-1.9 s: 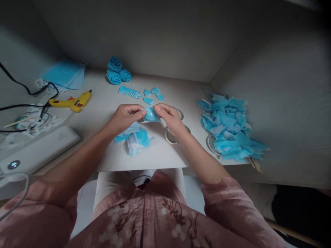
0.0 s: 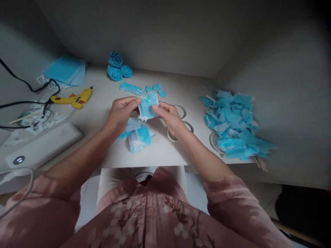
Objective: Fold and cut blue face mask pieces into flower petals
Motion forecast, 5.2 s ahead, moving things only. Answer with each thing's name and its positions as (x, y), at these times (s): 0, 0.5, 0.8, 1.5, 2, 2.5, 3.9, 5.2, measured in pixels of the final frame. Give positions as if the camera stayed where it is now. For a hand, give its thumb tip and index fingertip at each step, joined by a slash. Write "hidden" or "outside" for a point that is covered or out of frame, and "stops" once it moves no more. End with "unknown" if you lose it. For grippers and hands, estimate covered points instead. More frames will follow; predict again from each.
blue face mask square: (148, 107) (157, 98) (158, 97) (162, 96) (158, 98) (157, 98) (157, 99) (160, 98)
left hand: (142, 99)/(140, 110) (146, 105)/(147, 101) (147, 107)/(147, 110) (147, 105)/(147, 109) (150, 111)/(148, 109) (145, 108)/(145, 109) (145, 108)/(146, 110) (138, 99)/(138, 103)

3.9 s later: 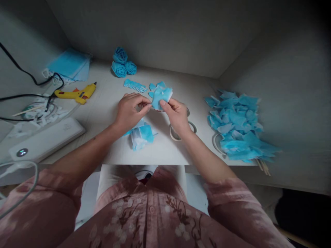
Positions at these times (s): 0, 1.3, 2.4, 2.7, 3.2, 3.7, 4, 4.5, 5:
blue face mask square: (161, 97) (164, 95) (164, 95) (162, 96) (164, 96) (153, 104) stops
small white peeled strips: hidden (142, 97) (150, 100) (148, 101) (143, 103) (145, 97) hidden hidden hidden
left hand: (149, 105)/(149, 107) (142, 96)/(142, 100) (150, 102)/(150, 107) (151, 106)/(152, 107) (144, 101)/(144, 102) (149, 98)/(143, 94) (150, 100)/(145, 94) (153, 106)/(152, 110) (152, 105)/(152, 105)
right hand: (159, 101)/(156, 104) (159, 102)/(161, 103) (158, 103)/(160, 106) (156, 105)/(158, 107) (158, 104)/(159, 106) (152, 110)/(151, 111) (159, 101)/(158, 107) (157, 101)/(158, 107) (156, 103)/(155, 111)

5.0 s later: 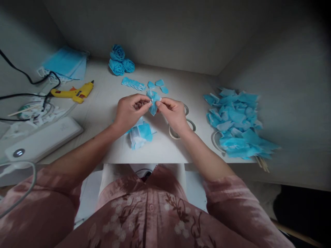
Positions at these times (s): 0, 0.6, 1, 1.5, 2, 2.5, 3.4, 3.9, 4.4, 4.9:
blue face mask square: (154, 103) (151, 106) (153, 108) (152, 110) (154, 108) (152, 110) (153, 106) (152, 111) (151, 112) (153, 107)
left hand: (150, 104)/(151, 104) (146, 105)/(149, 105) (147, 106)/(149, 106) (146, 107)/(147, 108) (151, 103)/(150, 106) (149, 105)/(150, 106) (146, 98)/(147, 102) (150, 105)/(151, 108) (147, 105)/(149, 107) (143, 90)/(144, 98)

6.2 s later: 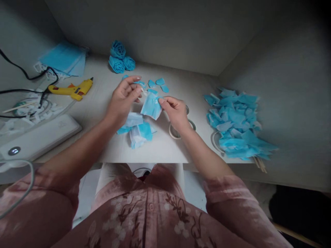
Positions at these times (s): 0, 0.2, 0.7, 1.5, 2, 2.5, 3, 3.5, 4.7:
blue face mask square: (152, 106) (153, 104) (153, 106) (152, 108) (154, 108) (157, 102) (154, 104) (154, 107) (156, 104)
left hand: (143, 87)/(141, 82) (148, 89)/(145, 95) (151, 102)/(152, 103) (147, 106)/(149, 105) (149, 103)/(149, 105) (147, 97)/(147, 100) (148, 99)/(144, 106) (152, 104)/(148, 106) (150, 106)/(148, 105)
right hand: (157, 98)/(159, 109) (158, 96)/(158, 107) (155, 102)/(151, 104) (153, 106)/(148, 108) (155, 100)/(154, 105) (160, 94)/(164, 105) (158, 98)/(159, 107) (157, 99)/(158, 108) (156, 101)/(153, 104)

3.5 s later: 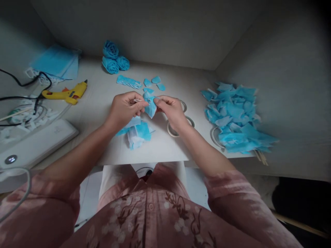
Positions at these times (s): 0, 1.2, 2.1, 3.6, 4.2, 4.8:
blue face mask square: (150, 106) (152, 103) (152, 111) (154, 110) (158, 106) (159, 105)
small white peeled strips: (139, 101) (139, 101) (140, 103) (142, 104) (141, 99) (130, 86)
left hand: (148, 103)/(144, 105) (146, 105)/(144, 105) (145, 107)/(144, 106) (147, 107)/(144, 108) (144, 101)/(141, 104) (132, 79)/(128, 101)
right hand: (153, 98)/(154, 107) (152, 100)/(150, 104) (151, 103)/(145, 97) (149, 102)/(146, 95) (156, 96)/(152, 88) (158, 93)/(153, 88)

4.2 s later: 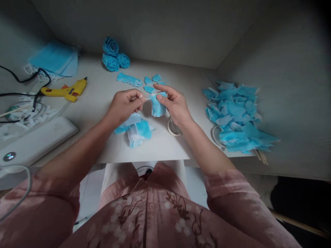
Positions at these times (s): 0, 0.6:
small white peeled strips: (142, 97) (131, 83)
left hand: (144, 99)/(142, 102) (133, 76)/(129, 98)

